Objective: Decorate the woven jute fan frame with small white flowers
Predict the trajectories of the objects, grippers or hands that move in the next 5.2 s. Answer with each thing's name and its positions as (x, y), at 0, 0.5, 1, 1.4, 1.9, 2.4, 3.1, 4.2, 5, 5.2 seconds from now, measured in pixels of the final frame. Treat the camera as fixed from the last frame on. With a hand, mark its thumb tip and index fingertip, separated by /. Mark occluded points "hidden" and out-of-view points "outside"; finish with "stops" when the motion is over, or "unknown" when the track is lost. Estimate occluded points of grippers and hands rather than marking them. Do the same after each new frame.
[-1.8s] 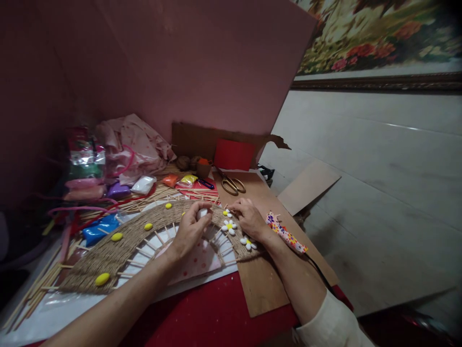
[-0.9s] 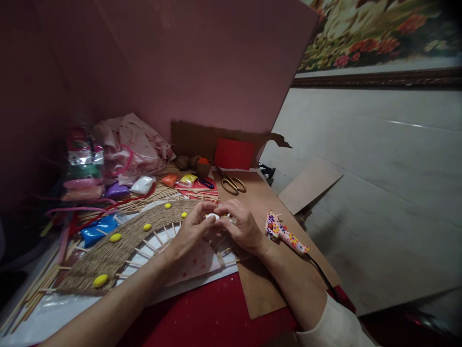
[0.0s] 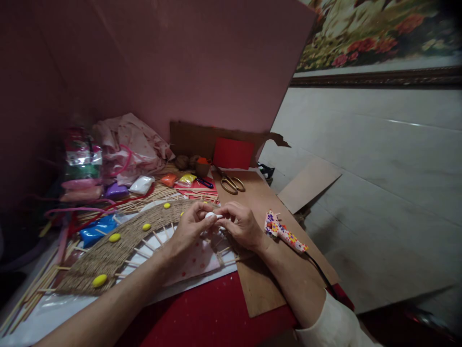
white clay lump: (210, 216) (208, 218) hidden hidden hidden hidden (208, 214) (200, 227) (198, 233) hidden
small white clay petal: hidden (219, 221) (221, 212) (220, 218) hidden hidden hidden hidden hidden hidden
left hand: (217, 214)/(212, 212) (218, 217)/(211, 217) (217, 211)/(216, 221) (219, 214)/(216, 224) (221, 219)/(219, 232) (216, 212)/(215, 224) (217, 215)/(215, 208) (219, 215)/(214, 210) (220, 216)/(215, 210) (217, 208)/(212, 213)
right hand: (216, 220)/(215, 219) (216, 224)/(218, 225) (224, 211)/(220, 213) (219, 220)/(220, 215) (217, 223)/(220, 221) (222, 217)/(213, 212) (223, 213)/(215, 211) (244, 198)/(238, 195) (255, 193)/(243, 193) (259, 192)/(248, 192)

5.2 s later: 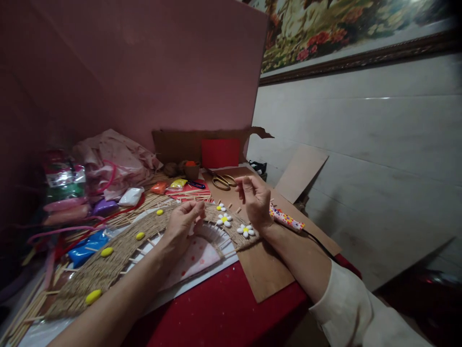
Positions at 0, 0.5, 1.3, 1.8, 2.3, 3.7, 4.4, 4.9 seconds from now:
small white clay petal: hidden (234, 175) (226, 194) (223, 203) stops
left hand: (207, 202)/(204, 209) (209, 205)/(207, 205) (208, 193)/(213, 192) (215, 201)/(218, 201) stops
right hand: (245, 178)/(235, 182) (237, 172)/(233, 173) (227, 199)/(223, 203) (225, 203)/(222, 204) (224, 203)/(221, 205) (227, 201)/(226, 202) (225, 203)/(224, 203) (231, 191)/(225, 191)

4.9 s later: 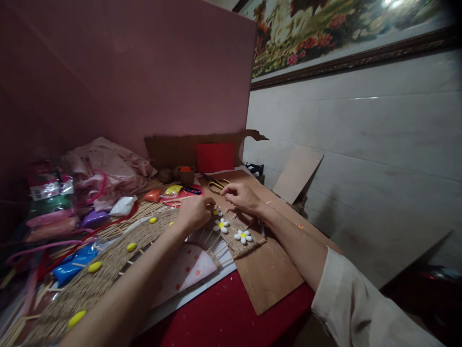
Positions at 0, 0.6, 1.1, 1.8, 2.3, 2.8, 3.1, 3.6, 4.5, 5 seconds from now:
left hand: (211, 205)/(214, 206) (208, 207)/(213, 207) (209, 208)/(214, 208) (208, 209)/(216, 209) (208, 211)/(216, 209) (208, 210)/(216, 209) (208, 208)/(216, 207) (208, 209)/(216, 208) (194, 183)/(195, 185) (207, 184)/(210, 190)
right hand: (227, 195)/(221, 195) (228, 208)/(220, 214) (230, 208)/(221, 213) (226, 209)/(218, 212) (226, 209)/(221, 215) (226, 208)/(221, 213) (226, 204)/(221, 207) (224, 207)/(216, 210) (229, 206)/(218, 206) (218, 193)/(220, 196)

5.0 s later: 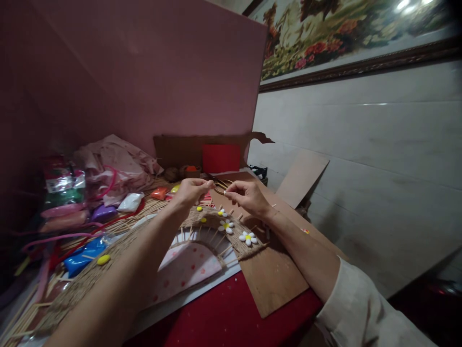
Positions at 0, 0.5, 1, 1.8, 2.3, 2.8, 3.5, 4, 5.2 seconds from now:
white clay lump: hidden hidden (207, 205) (205, 202) (205, 201) (208, 199) (213, 197) (212, 196) hidden
left hand: (214, 183)/(217, 190) (228, 189)/(221, 195) (227, 190)/(222, 193) (224, 188)/(224, 184) (222, 184)/(224, 185) (224, 187)/(228, 188) (220, 184)/(224, 185) (226, 185)/(225, 184) (228, 188)/(225, 186)
right hand: (225, 193)/(226, 196) (224, 195)/(224, 197) (225, 192)/(226, 196) (235, 178)/(234, 189) (229, 182)/(227, 189) (217, 199)/(222, 198) (223, 189)/(225, 193) (227, 186)/(227, 188) (229, 190)/(226, 190)

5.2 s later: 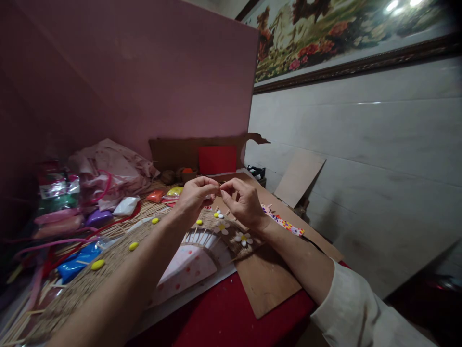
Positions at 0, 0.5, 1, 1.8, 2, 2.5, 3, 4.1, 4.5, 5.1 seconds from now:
white clay lump: hidden (204, 195) (205, 195) (208, 196) (210, 198) (207, 196) (204, 198) hidden hidden (211, 201)
left hand: (222, 190)/(219, 188) (217, 184)/(216, 182) (222, 190)/(224, 185) (217, 179)/(221, 182) (223, 182)/(221, 185) (220, 176)/(217, 185) (221, 180)/(214, 188) (246, 185)/(235, 186) (238, 179)/(227, 182) (229, 177)/(226, 183)
right hand: (223, 192)/(220, 192) (223, 188)/(223, 191) (220, 199)/(216, 199) (224, 186)/(223, 185) (222, 188)/(222, 188) (233, 176)/(227, 181) (253, 166)/(229, 178) (248, 168)/(213, 182) (260, 164)/(221, 171) (262, 164)/(228, 171)

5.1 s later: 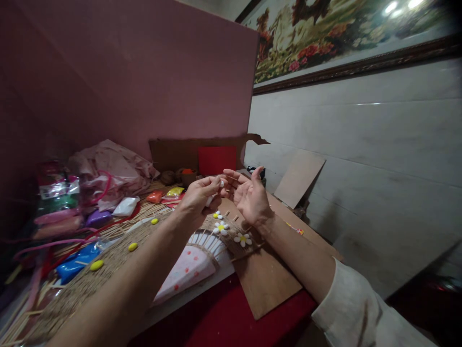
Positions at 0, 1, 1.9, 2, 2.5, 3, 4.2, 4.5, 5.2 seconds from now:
small white clay petal: (222, 182) (214, 205) (214, 204) (213, 200) (209, 193) (211, 203) (213, 206) stops
left hand: (228, 178)/(225, 184) (215, 205)/(217, 203) (215, 203)/(212, 202) (216, 198)/(212, 197) (213, 192)/(209, 191) (219, 200)/(211, 201) (216, 208)/(214, 206) (216, 205)/(217, 200) (213, 207)/(213, 206)
right hand: (261, 165)/(227, 171) (259, 165)/(234, 174) (242, 168)/(228, 180) (220, 186)/(222, 190) (223, 185)/(223, 193) stops

